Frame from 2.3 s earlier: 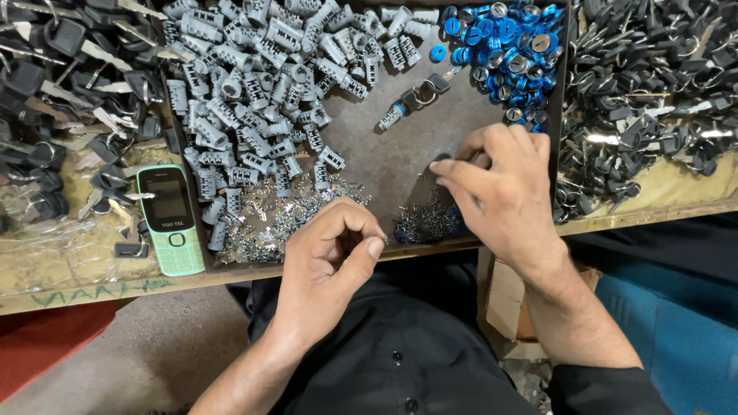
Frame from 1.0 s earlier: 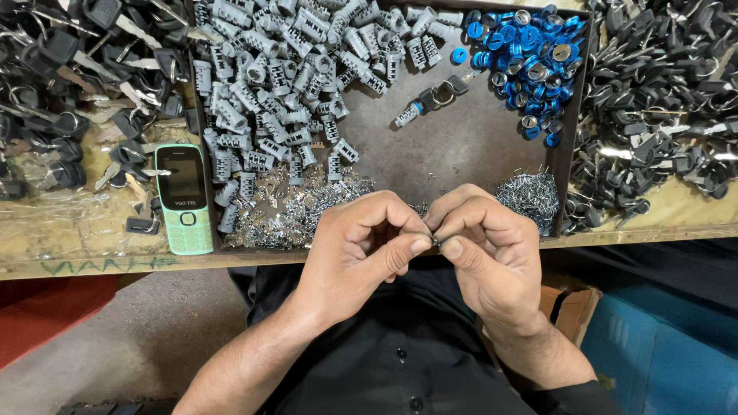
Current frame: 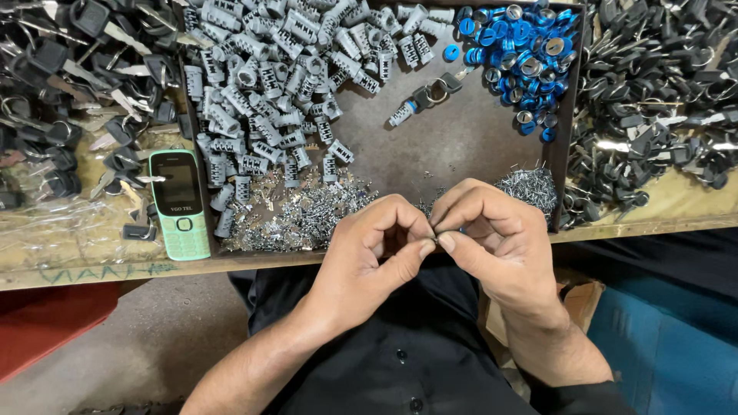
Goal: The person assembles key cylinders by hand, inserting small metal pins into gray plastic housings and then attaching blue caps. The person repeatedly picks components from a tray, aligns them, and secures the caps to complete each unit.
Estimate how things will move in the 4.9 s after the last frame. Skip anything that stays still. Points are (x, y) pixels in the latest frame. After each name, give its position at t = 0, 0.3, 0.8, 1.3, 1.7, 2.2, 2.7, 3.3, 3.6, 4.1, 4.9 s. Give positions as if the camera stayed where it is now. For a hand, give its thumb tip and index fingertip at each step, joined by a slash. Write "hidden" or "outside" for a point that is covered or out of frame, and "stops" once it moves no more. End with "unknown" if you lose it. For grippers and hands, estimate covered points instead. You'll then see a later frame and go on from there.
tiny metal lock piece: (435, 239) (428, 234) (422, 226) (442, 240) (435, 235) (430, 239) (427, 243) (423, 241) (419, 241) (410, 237) (334, 226)
left hand: (428, 246)/(419, 244) (425, 238)/(417, 237) (418, 230)/(416, 231) (439, 241)/(432, 243) (431, 233)/(430, 240) (420, 235)/(424, 241) (417, 239)/(418, 243) (415, 236)/(415, 239) (414, 237)/(410, 240) (407, 237)/(402, 239) (329, 226)/(329, 230)
right hand: (446, 240)/(446, 233) (450, 235)/(450, 213) (545, 204)/(549, 192) (539, 210)/(546, 205) (486, 216)/(482, 221) (433, 246)/(452, 240) (431, 249)/(445, 243) (429, 247)/(441, 240) (422, 246)/(436, 241) (417, 244)/(428, 230) (362, 162)/(367, 139)

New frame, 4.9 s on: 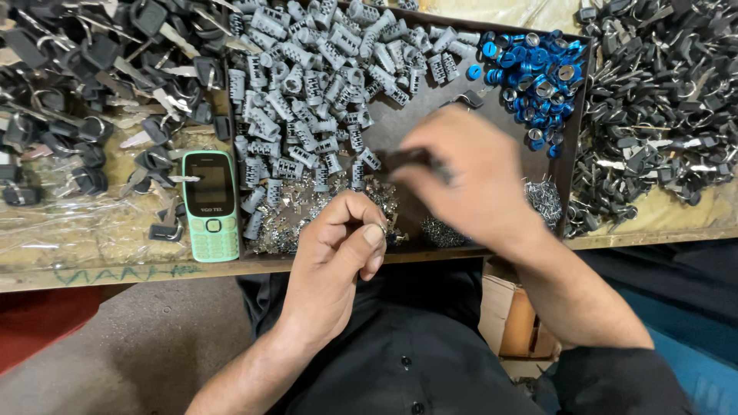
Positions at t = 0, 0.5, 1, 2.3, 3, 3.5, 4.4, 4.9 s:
black keys on a ring with a lock cylinder: (468, 100) (468, 100) (468, 100) (468, 100) (468, 100) (468, 100) (468, 100) (427, 106)
gray plastic cylinder housing: (369, 159) (424, 228) (432, 240) (409, 245) (426, 240) (424, 245) (391, 237) (392, 238)
blue cap: (474, 71) (474, 71) (474, 71) (474, 71) (442, 229) (430, 245) (394, 230) (395, 231)
tiny metal lock piece: (383, 229) (414, 228) (430, 241) hidden hidden hidden hidden hidden
left hand: (378, 229)/(377, 233) (409, 230)/(401, 235) (426, 243)/(415, 247) (425, 235)/(419, 234) (443, 250)/(437, 238) (451, 248)/(444, 242) (403, 232)/(409, 224) (409, 236)/(416, 225)
right hand: (406, 170)/(414, 148) (436, 229)/(425, 205) (447, 229)/(436, 213) (457, 210)/(463, 195) (467, 236)/(458, 210) (454, 267)/(451, 234) (470, 143)/(480, 114) (438, 148)/(426, 121)

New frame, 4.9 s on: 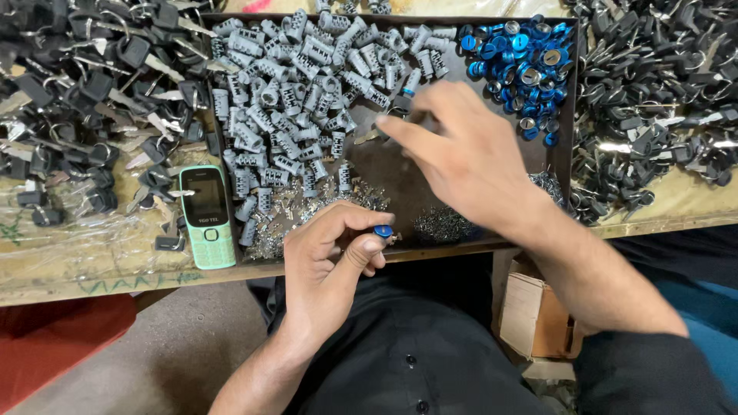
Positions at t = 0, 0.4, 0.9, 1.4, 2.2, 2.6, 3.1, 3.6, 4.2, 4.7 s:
black keys on a ring with a lock cylinder: (400, 106) (434, 203) (435, 246) (423, 235) (425, 240) (423, 241) (463, 223) (458, 256) (429, 268) (417, 250)
gray plastic cylinder housing: (379, 237) (365, 234) (381, 247) (383, 240) (392, 242) (395, 251) (391, 239) (414, 254) (407, 267) (386, 258)
blue cap: (383, 231) (372, 230) (391, 248) (397, 236) (407, 241) (410, 250) (399, 245) (422, 258) (421, 267) (401, 257)
left hand: (380, 234)/(387, 223) (372, 238)/(372, 217) (396, 254)/(392, 226) (394, 247)/(391, 221) (402, 247)/(400, 222) (412, 252)/(403, 235) (386, 233)/(401, 225) (409, 250)/(424, 246) (417, 274)/(415, 250) (399, 261)/(395, 244)
right hand: (407, 146)/(388, 121) (451, 176)/(443, 176) (429, 244)/(442, 245) (422, 225)/(403, 202) (430, 238)/(398, 198) (425, 239)/(398, 199) (412, 283)/(411, 228) (398, 283)/(439, 236) (408, 281)/(394, 215) (421, 228)/(414, 187)

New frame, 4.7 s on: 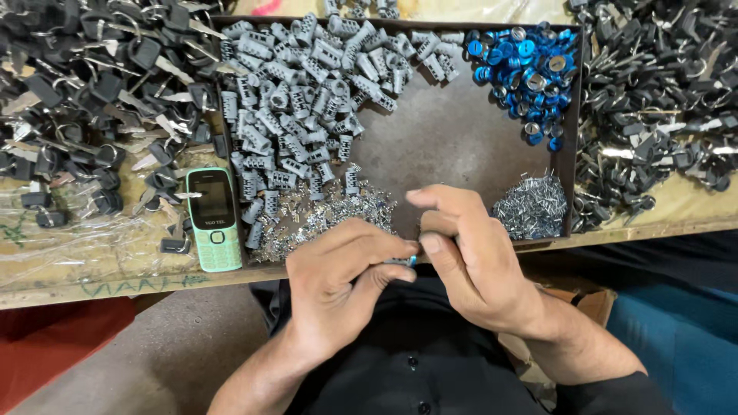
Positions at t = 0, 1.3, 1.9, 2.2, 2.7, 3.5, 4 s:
tiny metal lock piece: hidden hidden hidden hidden (382, 228) (421, 268) (438, 254)
left hand: (411, 265)/(408, 248) (368, 252)/(346, 238) (353, 248)/(345, 243) (340, 240)/(330, 235) (378, 229)/(363, 223) (419, 270)/(414, 265) (433, 258)/(422, 256)
right hand: (431, 232)/(425, 191) (393, 255)/(379, 194) (376, 220)/(373, 211) (391, 215)/(379, 197) (395, 231)/(387, 217) (426, 271)/(431, 255) (437, 256)/(450, 241)

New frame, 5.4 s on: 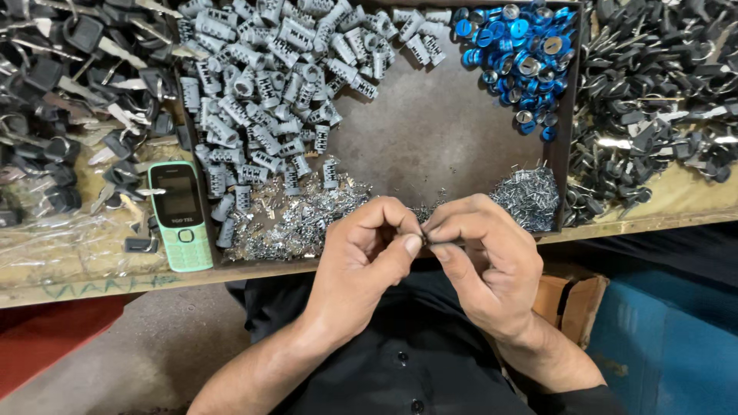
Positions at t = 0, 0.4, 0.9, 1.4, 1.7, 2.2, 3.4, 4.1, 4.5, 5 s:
right hand: (436, 243)/(438, 235) (430, 237)/(442, 231) (429, 236)/(429, 221) (512, 171)/(525, 166) (524, 162)/(532, 159) (505, 171)/(514, 167) (503, 174)/(508, 163) (505, 180)/(500, 171) (496, 184)/(498, 177) (498, 184)/(496, 175)

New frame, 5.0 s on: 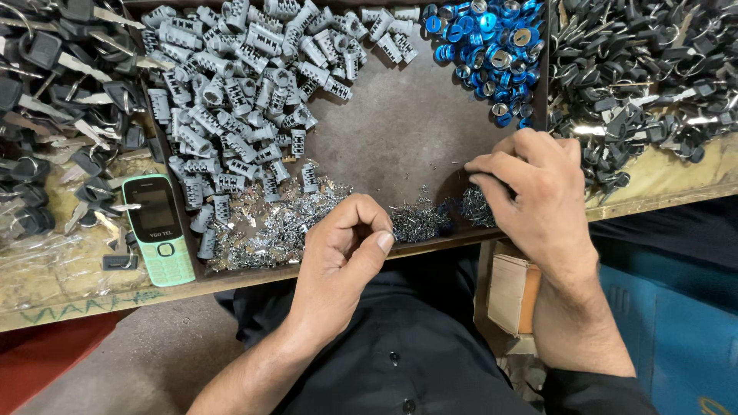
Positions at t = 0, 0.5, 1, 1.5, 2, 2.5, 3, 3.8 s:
gray plastic cylinder housing: (339, 88) (339, 88) (339, 88) (339, 88) (339, 88) (339, 88) (321, 89) (419, 207)
tiny metal lock piece: (392, 235) (400, 244) (402, 250) (395, 244) (390, 245) (369, 235) (341, 244) (384, 231)
left hand: (389, 240)/(382, 243) (395, 246)/(389, 252) (398, 253)/(393, 257) (384, 243)/(386, 244) (383, 243)/(382, 246) (365, 233)/(361, 238) (334, 240)/(332, 246) (378, 233)/(372, 238)
right hand: (475, 178)/(473, 169) (464, 182)/(468, 169) (462, 182)/(468, 175) (398, 248)/(412, 242) (391, 251)/(404, 245) (398, 196)/(407, 184) (303, 122)/(289, 113) (408, 216)/(418, 198)

